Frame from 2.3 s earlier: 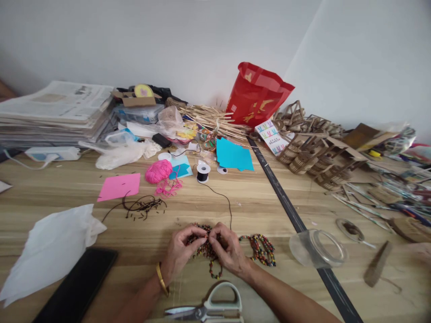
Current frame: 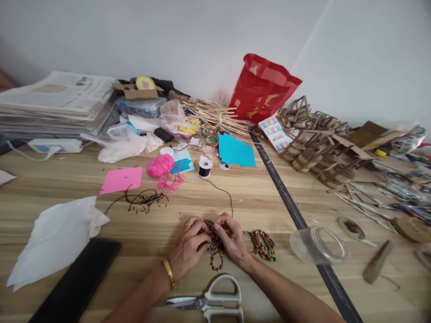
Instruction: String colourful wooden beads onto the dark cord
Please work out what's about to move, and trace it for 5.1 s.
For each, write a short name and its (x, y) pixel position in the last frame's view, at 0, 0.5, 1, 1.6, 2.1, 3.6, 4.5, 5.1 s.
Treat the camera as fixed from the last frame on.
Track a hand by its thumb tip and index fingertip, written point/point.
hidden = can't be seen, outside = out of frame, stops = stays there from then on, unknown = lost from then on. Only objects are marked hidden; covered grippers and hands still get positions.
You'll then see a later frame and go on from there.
left hand: (209, 240)/(214, 246) (209, 243)/(213, 248) (210, 244)/(212, 248) (203, 229)/(205, 230) (202, 229)/(204, 226) (205, 226)/(205, 224) (206, 228)/(207, 226) (206, 229)/(208, 227)

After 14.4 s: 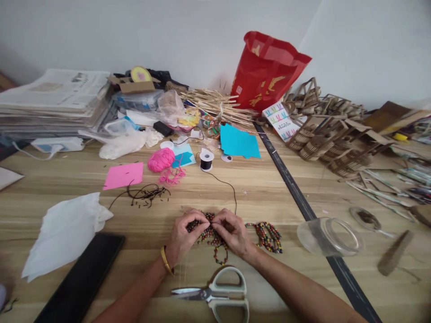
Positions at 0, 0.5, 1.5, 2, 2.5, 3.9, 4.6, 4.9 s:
left hand: (208, 223)/(208, 227) (213, 234)/(213, 239) (209, 233)/(211, 237) (204, 224)/(205, 227) stops
right hand: (213, 224)/(212, 226) (219, 221)/(220, 225) (220, 218)/(222, 223) (217, 221)/(220, 226) (213, 227)/(216, 231) stops

